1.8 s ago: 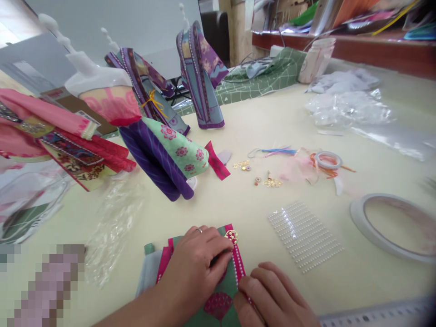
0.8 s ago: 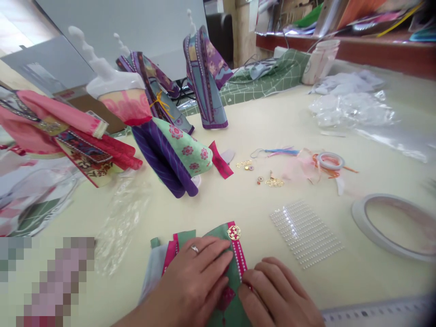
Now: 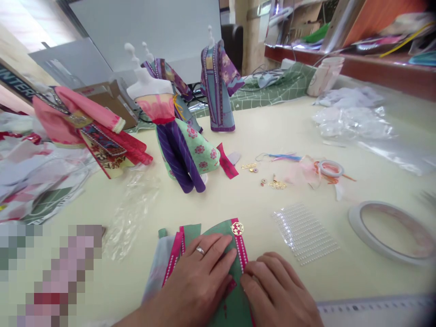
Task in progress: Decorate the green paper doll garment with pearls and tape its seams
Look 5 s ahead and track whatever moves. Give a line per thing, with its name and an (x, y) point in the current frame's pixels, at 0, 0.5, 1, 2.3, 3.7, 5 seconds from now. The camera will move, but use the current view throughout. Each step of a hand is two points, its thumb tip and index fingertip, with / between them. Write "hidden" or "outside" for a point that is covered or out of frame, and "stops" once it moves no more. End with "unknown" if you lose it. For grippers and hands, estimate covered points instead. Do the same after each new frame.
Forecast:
left hand: (226, 268)/(238, 253) (230, 268)/(242, 250) (229, 267)/(238, 249) (228, 268)/(240, 257) (231, 272)/(241, 263) (229, 275)/(239, 263)
right hand: (257, 278)/(242, 285) (256, 276)/(243, 284) (256, 278)/(243, 284) (256, 276)/(242, 280) (257, 278)/(243, 284) (255, 291)/(245, 294)

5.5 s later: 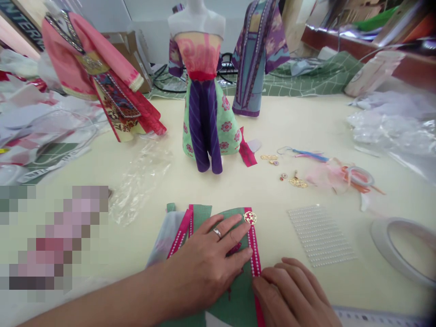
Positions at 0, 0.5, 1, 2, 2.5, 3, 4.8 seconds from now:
green doll garment with pink trim: (211, 257) (211, 257) (211, 257) (211, 257) (211, 257) (211, 257) (187, 274)
left hand: (239, 262)/(251, 251) (239, 263)/(251, 251) (239, 262)/(250, 252) (243, 286)/(250, 267) (240, 287)/(253, 269) outside/(264, 281) (93, 271)/(91, 242)

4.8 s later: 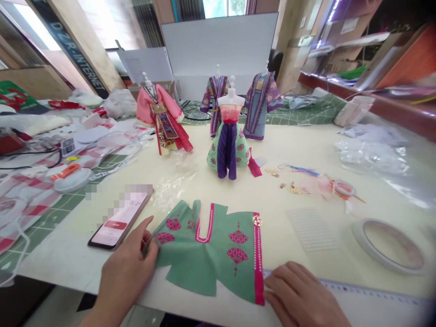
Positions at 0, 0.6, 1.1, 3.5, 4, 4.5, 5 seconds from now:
green doll garment with pink trim: (210, 252) (205, 248) (205, 246) (190, 261) (183, 267) (203, 257) (216, 255)
left hand: (153, 236)/(152, 217) (213, 276)/(217, 247) (216, 277)/(217, 248) unknown
right hand: (275, 285)/(270, 296) (259, 222)/(258, 226) (254, 221)/(258, 220) (176, 230)/(179, 224) (192, 229)/(193, 222) (223, 218)/(223, 220) (262, 231)/(258, 235)

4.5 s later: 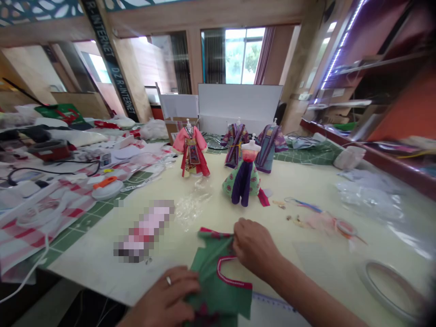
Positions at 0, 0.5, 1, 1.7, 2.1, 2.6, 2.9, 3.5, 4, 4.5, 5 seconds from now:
green doll garment with pink trim: (218, 277) (230, 276) (236, 278) (246, 258) (253, 234) (253, 246) (245, 252) (229, 250) (222, 236) stops
right hand: (238, 240)/(237, 242) (272, 257)/(269, 261) (266, 248)/(262, 250) (280, 240)/(279, 246) (290, 225)/(287, 230) (290, 228)/(283, 224) (278, 240)/(269, 237) (259, 242)/(249, 237) (262, 237)/(257, 239) (303, 223)/(307, 226) (275, 201)/(275, 197)

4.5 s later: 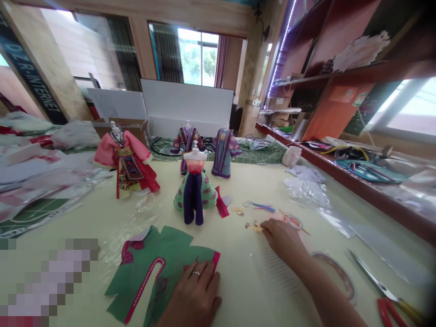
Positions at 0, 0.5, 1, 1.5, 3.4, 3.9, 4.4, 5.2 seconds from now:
green doll garment with pink trim: (163, 271) (166, 275) (166, 275) (166, 275) (166, 275) (166, 275) (174, 277) (175, 276)
magenta fabric strip: (221, 205) (221, 205) (222, 207) (244, 190) outside outside outside outside
left hand: (212, 288)/(220, 277) (214, 291)/(222, 279) (214, 292)/(221, 281) (212, 292)/(222, 278) outside (157, 262)/(165, 257) (176, 241)/(177, 229) (179, 238)/(181, 227)
right hand: (260, 230)/(263, 232) (234, 210)/(234, 205) (223, 207)/(226, 204) (244, 184)/(244, 184) unknown

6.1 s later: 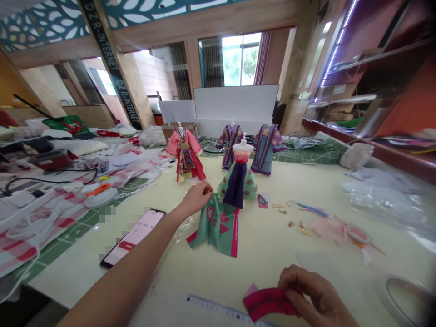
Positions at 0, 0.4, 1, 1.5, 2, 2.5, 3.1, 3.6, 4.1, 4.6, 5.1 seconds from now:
green doll garment with pink trim: (216, 225) (217, 225) (218, 225) (228, 237) (232, 243) (234, 244) (232, 246) (229, 265) (229, 264) (227, 265) (216, 268)
magenta fabric strip: (271, 302) (272, 302) (273, 303) (274, 303) (271, 300) (263, 303) (274, 323) stops

